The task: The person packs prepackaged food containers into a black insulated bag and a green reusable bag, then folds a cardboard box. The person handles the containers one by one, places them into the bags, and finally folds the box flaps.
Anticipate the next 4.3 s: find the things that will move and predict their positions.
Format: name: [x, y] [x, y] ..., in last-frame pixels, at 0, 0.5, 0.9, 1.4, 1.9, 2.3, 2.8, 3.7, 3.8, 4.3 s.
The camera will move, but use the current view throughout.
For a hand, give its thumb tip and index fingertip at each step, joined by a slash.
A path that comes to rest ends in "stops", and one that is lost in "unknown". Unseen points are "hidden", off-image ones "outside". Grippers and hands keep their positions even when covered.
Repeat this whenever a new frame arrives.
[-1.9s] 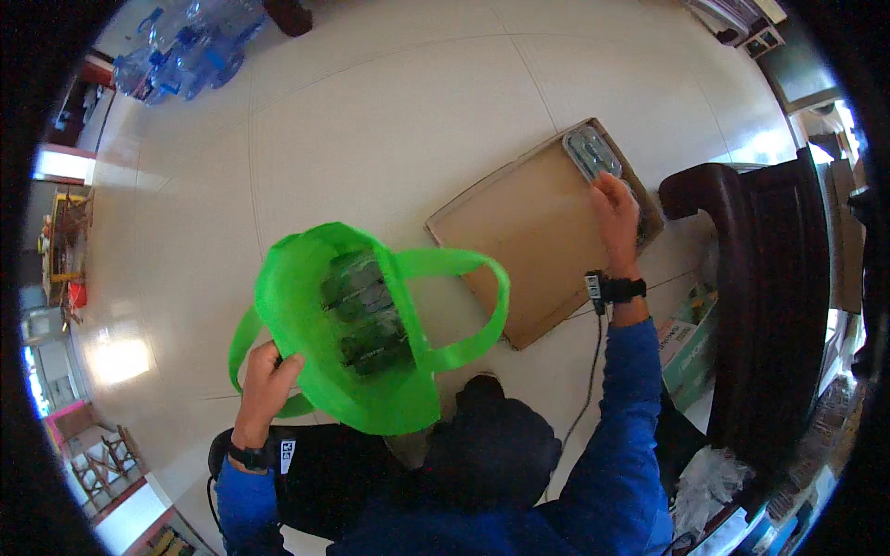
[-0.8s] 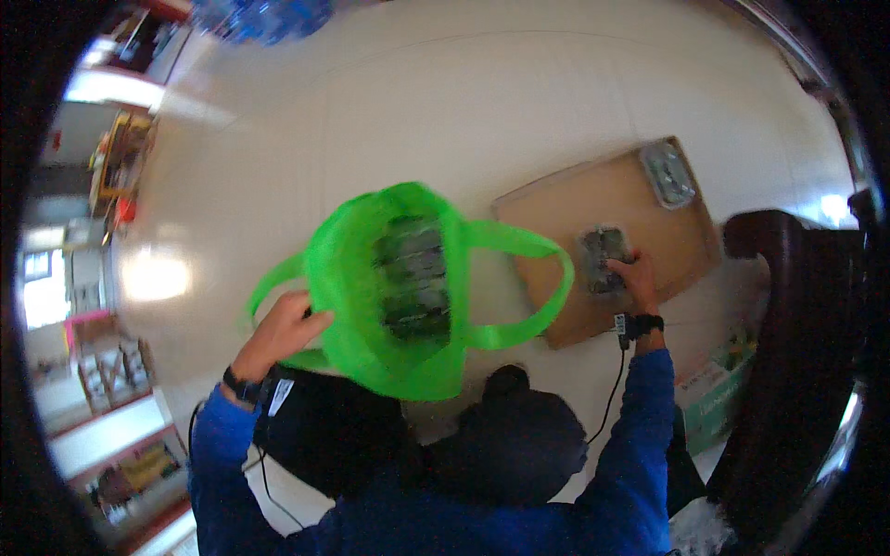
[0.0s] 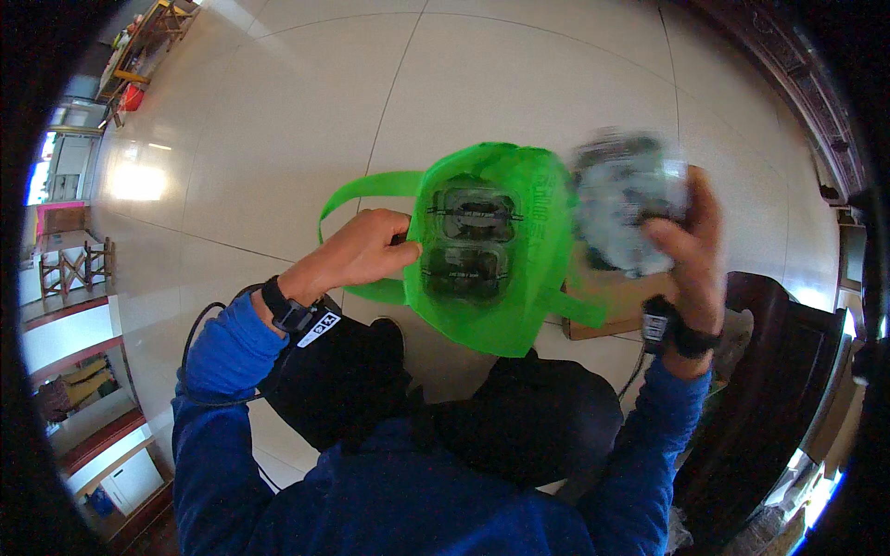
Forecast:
green reusable bag: [487, 250] [483, 247] [482, 251] [481, 254] [476, 260] [444, 251] [433, 251] [490, 262] [493, 261] [493, 254]
clear plastic food container: [629, 203] [467, 212] [465, 213] [468, 215] [473, 217] [473, 217] [473, 217] [473, 217] hidden hidden
clear plastic food container: [693, 221] [693, 221] [693, 221] [693, 221] [693, 221] [693, 221] [688, 220] [559, 148] [509, 187] [475, 210]
left hand: [413, 249]/[403, 249] [409, 247]/[398, 248] [411, 247]/[396, 247] [413, 246]/[394, 246] [402, 242]/[392, 237] [379, 245]/[379, 245] [373, 248]/[379, 246] [406, 249]/[399, 246] stops
right hand: [643, 225]/[654, 179] [464, 251]/[468, 223] [453, 238]/[457, 210] [472, 263]/[464, 243] [556, 304]/[548, 281] [686, 246]/[689, 243] [690, 234]/[683, 239] [618, 178]/[607, 144] [545, 189]/[551, 155] [496, 210]/[511, 185]

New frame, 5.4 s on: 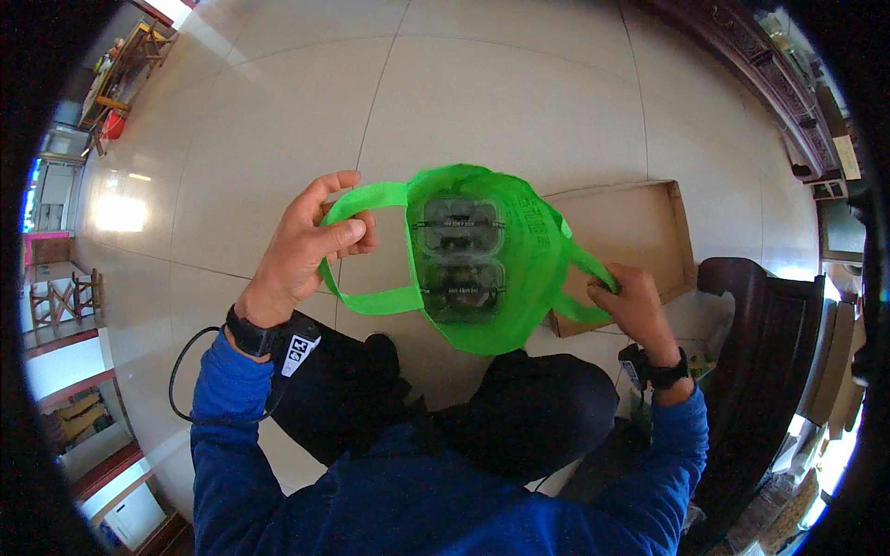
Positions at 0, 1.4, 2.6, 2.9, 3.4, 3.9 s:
green reusable bag: [484, 260] [459, 290] [623, 458] [590, 485] [618, 490] [618, 490]
left hand: [358, 219]/[362, 180] [446, 240]/[458, 194] [429, 220]/[440, 233] [426, 201]/[433, 214] [424, 195]/[431, 208] [399, 192]/[408, 204]
right hand: [592, 291]/[595, 266] [501, 205]/[479, 215] [709, 532]/[693, 525] [657, 541]/[641, 541] [676, 530]/[677, 530] [611, 343]/[610, 356]

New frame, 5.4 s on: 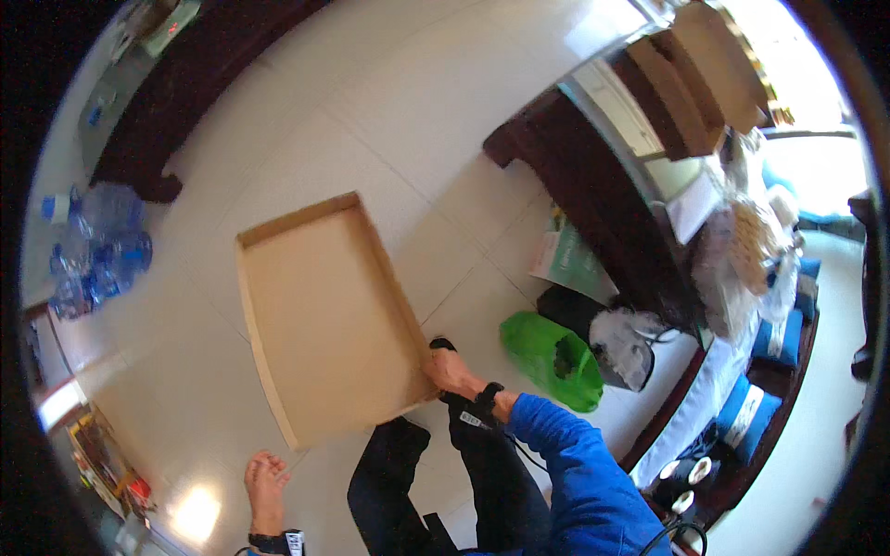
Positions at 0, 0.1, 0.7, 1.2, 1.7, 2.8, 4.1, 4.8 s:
shallow cardboard box: [331, 320] [338, 359] [420, 408] [381, 239] outside hidden hidden hidden
left hand: [256, 456]/[262, 452] [266, 466]/[269, 453] [213, 540]/[212, 496] unknown
right hand: [427, 360]/[431, 365] [433, 390]/[436, 391] [571, 495]/[566, 476] [564, 534]/[595, 491] outside outside [810, 302]/[808, 273] [848, 237]/[840, 212]

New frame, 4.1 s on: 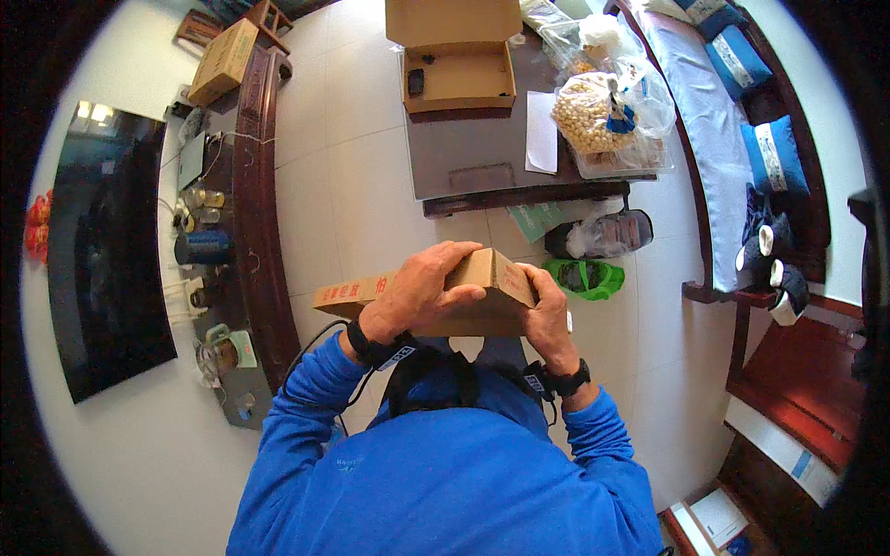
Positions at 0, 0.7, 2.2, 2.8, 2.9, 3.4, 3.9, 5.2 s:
shallow cardboard box: [448, 296] [457, 268] [477, 279] [520, 317] [524, 324] [578, 379] [603, 444] [639, 487]
left hand: [488, 294]/[477, 246] [432, 231]/[446, 203] [593, 269]/[601, 221] [625, 311]/[652, 273] [630, 325]/[657, 291] [662, 394]/[682, 384] [663, 461]/[684, 438] [666, 489]/[673, 483]
right hand: [507, 298]/[517, 266] [484, 287]/[500, 237] [588, 298]/[600, 270] [619, 378]/[632, 349] [619, 390]/[632, 363] [618, 430]/[643, 411] [614, 469]/[644, 457] [629, 497]/[646, 495]

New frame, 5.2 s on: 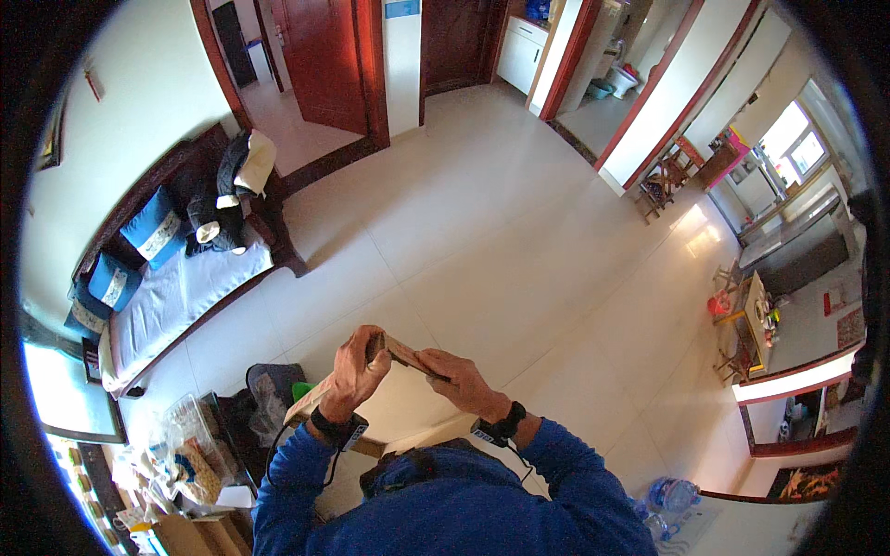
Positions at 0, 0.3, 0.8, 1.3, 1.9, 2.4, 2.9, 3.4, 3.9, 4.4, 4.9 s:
shallow cardboard box: [396, 400] [387, 376] [429, 348] [460, 344] [473, 339] [443, 364] [440, 362] [469, 344] [460, 338] stops
left hand: [384, 353]/[379, 336] [402, 328]/[393, 313] [472, 296]/[459, 289] [489, 299]/[487, 279] [492, 300]/[494, 283] [489, 318]/[489, 298] [477, 318]/[480, 298] [473, 299]/[476, 283] [467, 294]/[474, 269] stops
right hand: [430, 381]/[420, 354] [426, 353]/[426, 325] [471, 297]/[469, 283] [502, 292]/[491, 281] [507, 300]/[499, 294] [505, 308]/[496, 298] [494, 306]/[486, 300] [496, 308]/[490, 302] [498, 304]/[489, 288] [497, 302]/[490, 289] [495, 293]/[493, 292]

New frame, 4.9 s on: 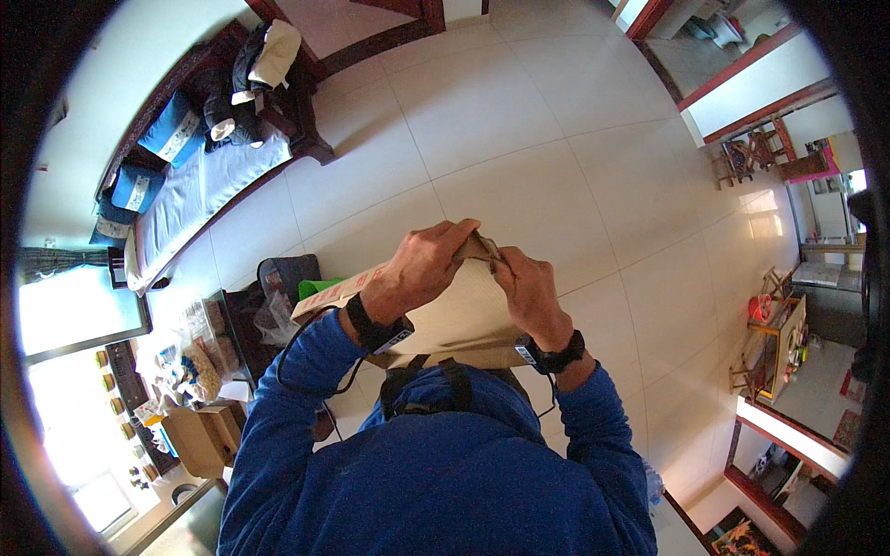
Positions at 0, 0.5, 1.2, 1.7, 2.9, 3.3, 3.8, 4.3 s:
shallow cardboard box: [438, 309] [439, 317] [446, 235] [485, 242] [522, 135] [562, 98] [570, 94] [564, 105]
left hand: [466, 250]/[477, 225] [454, 261]/[474, 232] [336, 173]/[336, 139] [381, 195]/[357, 135] [540, 113]/[565, 95] [584, 86]/[598, 72] [597, 82]/[607, 72] [588, 98]/[609, 93]
right hand: [495, 262]/[495, 256] [496, 260]/[498, 258] [587, 268]/[618, 235] [600, 218]/[604, 190] [592, 120]/[582, 115] [616, 103]/[615, 115] [622, 102]/[622, 107] [609, 112]/[597, 107]

